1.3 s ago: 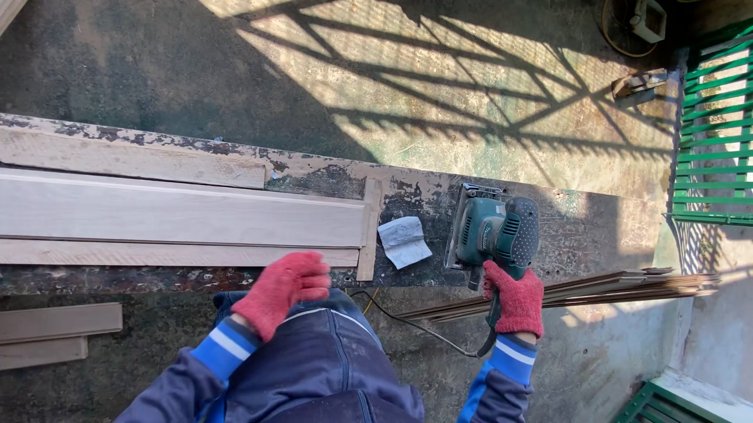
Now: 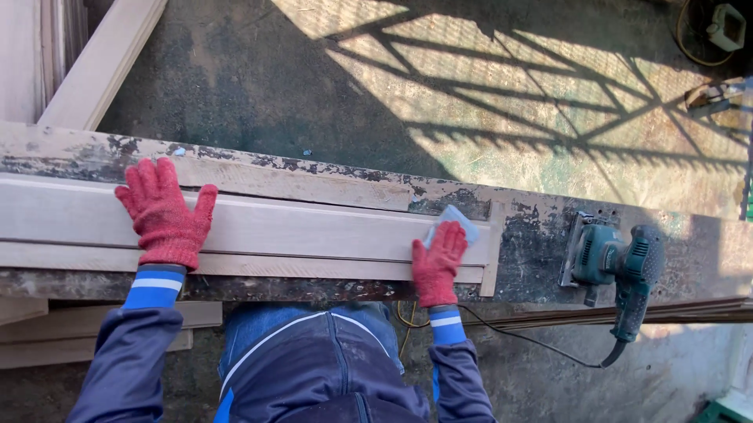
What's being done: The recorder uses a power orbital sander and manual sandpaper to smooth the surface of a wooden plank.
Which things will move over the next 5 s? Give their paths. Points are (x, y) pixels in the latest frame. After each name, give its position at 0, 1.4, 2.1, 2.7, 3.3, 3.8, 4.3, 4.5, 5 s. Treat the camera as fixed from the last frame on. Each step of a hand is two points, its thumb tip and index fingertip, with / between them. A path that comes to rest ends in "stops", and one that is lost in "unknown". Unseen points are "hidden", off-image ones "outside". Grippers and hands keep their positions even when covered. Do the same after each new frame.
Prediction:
light blue sandpaper: (452, 228) (388, 210) (491, 227) (483, 203) (458, 198) (487, 222) (494, 221) (335, 223) (375, 208)
left hand: (212, 187)/(161, 159) (223, 183)/(185, 148) (222, 175)/(190, 139) (224, 178)/(192, 142) (222, 182)/(184, 149) (217, 180)/(182, 146) stops
right hand: (415, 242)/(449, 223) (360, 230)/(375, 202) (468, 232)/(493, 220) (453, 210)/(484, 198) (427, 211)/(452, 192) (460, 230)/(485, 218) (470, 224)/(496, 215) (305, 249)/(318, 215) (344, 229)/(364, 202)

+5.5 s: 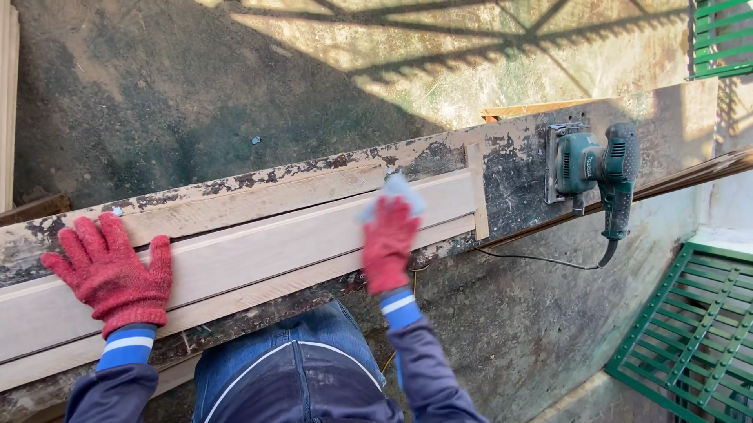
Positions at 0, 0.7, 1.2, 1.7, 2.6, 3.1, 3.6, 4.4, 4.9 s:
light blue sandpaper: (393, 201) (228, 263) (286, 233) (275, 219) (164, 262) (136, 274) (248, 242) (233, 226) (316, 219)
left hand: (161, 239)/(102, 214) (156, 237)/(97, 211) (1, 293)/outside outside outside outside outside outside outside
right hand: (370, 222)/(385, 196) (210, 305)/(205, 268) (257, 250)/(275, 223) (268, 228)/(286, 201) (150, 284)/(150, 248) (120, 301)/(117, 261) (233, 263)/(246, 232) (222, 248)/(226, 221) (297, 227)/(326, 206)

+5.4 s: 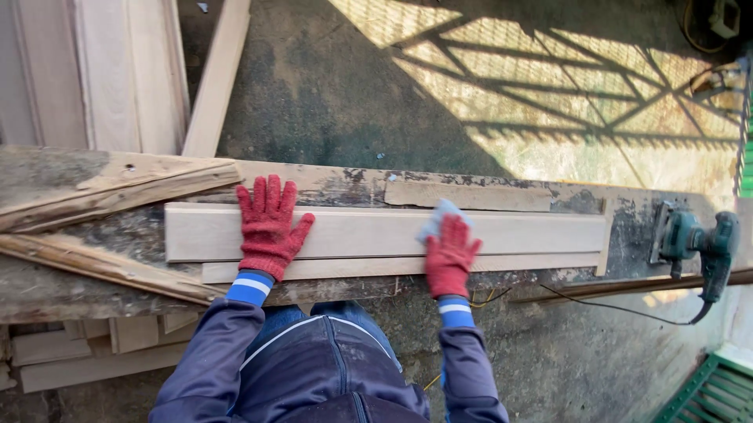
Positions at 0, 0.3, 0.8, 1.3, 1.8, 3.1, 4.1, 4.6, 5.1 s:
light blue sandpaper: (444, 223) (475, 232) (429, 238) (254, 233) (243, 250) (241, 247) (164, 261) (181, 272) (222, 265)
long pale wooden plank: (386, 234) (403, 235) (359, 244) (398, 255) (409, 266) stops
left hand: (311, 217)/(293, 183) (179, 224)/(152, 210) (136, 215)/(152, 220) (138, 195)/(200, 214) (162, 217)/(243, 228) (217, 276)/(220, 250) (215, 275)/(216, 256) (205, 279)/(208, 253) (206, 285)/(208, 258)
right hand: (428, 237)/(444, 216) (461, 234)/(485, 224) (415, 243)/(430, 230) (224, 257)/(241, 216) (215, 281)/(228, 239) (245, 238)/(244, 235) (184, 264)/(159, 254) (204, 272)/(182, 267) (247, 269)/(226, 259)

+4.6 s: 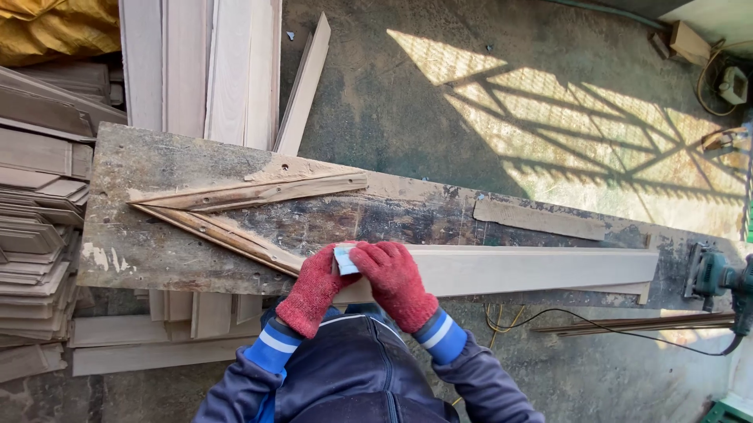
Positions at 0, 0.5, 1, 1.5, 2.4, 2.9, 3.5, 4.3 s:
light blue sandpaper: (347, 258) (373, 256) (393, 260) (428, 261) (441, 252) (462, 252) (513, 254) (483, 256)
left hand: (364, 266)/(354, 246) (364, 272)/(355, 250) (364, 274)/(355, 247) (361, 275)/(354, 244) (330, 269)/(332, 243) (319, 268)/(320, 240) (323, 276)/(321, 246) (337, 271)/(335, 241)
right hand: (364, 260)/(350, 254) (393, 260)/(378, 250) (409, 264)/(395, 254) (442, 269)/(430, 258) (455, 259)/(448, 247) (472, 256)/(468, 249) (523, 261)/(519, 252) (494, 263)/(492, 251)

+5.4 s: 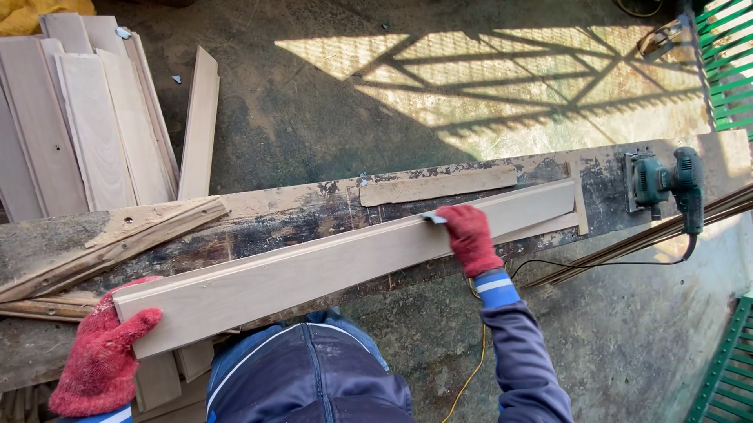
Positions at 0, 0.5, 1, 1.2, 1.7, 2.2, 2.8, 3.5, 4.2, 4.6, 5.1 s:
light blue sandpaper: (435, 219) (446, 223) (445, 212) (344, 252) (312, 252) (300, 252) (411, 235) (283, 269) (162, 325) (193, 314) (180, 318)
long pale wooden plank: (359, 256) (352, 253) (352, 256) (345, 255) (350, 247) (368, 246) (361, 250) (340, 259) (330, 260) stops
left hand: (153, 315)/(153, 285) (153, 302)/(150, 278) (158, 304)/(158, 279) (155, 307)/(154, 280) (158, 297)/(157, 276) (161, 297)/(164, 272) (170, 303)/(175, 291) (192, 339)/(198, 345) (187, 340)/(194, 332) stops
right hand: (444, 218)/(436, 212) (457, 222)/(462, 206) (439, 218)/(453, 198) (318, 282)/(334, 241) (285, 284)/(300, 240) (279, 278)/(286, 242) (399, 248)/(410, 225) (280, 298)/(270, 272) (164, 362)/(146, 335) (200, 355)/(180, 332) (185, 355)/(167, 329)

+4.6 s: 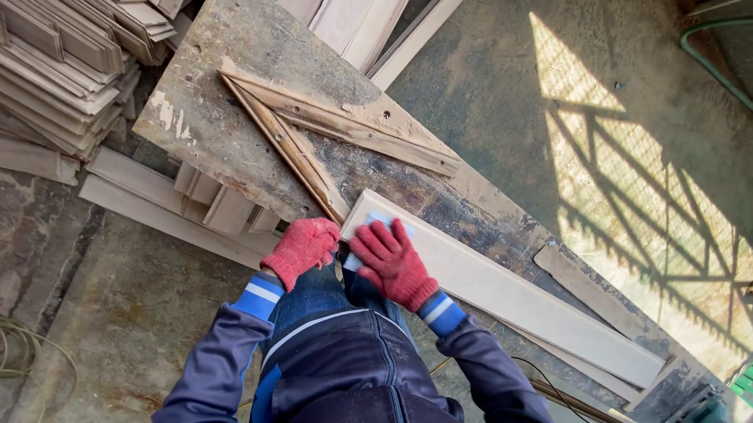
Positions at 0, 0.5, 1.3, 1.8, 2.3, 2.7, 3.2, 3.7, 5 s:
light blue sandpaper: (374, 239) (364, 233) (415, 235) (429, 253) (403, 243) (377, 229) (386, 241) (393, 246) (387, 219)
long pale wooden plank: (497, 294) (494, 292) (501, 290) (508, 292) (517, 289) (523, 291) (522, 294) (520, 291) (520, 287)
left hand: (331, 240)/(338, 238) (330, 241)/(337, 239) (335, 228)/(334, 230) (343, 254)/(364, 184) (342, 255)/(370, 189) (334, 247)/(368, 190) (336, 252)/(372, 191) stops
right hand: (356, 275)/(351, 240) (349, 266)/(346, 230) (398, 262)/(400, 228) (406, 275)/(411, 246) (374, 269)/(377, 235) (345, 254)/(346, 219) (360, 270)/(355, 235) (368, 278)/(362, 241) (347, 242)/(355, 211)

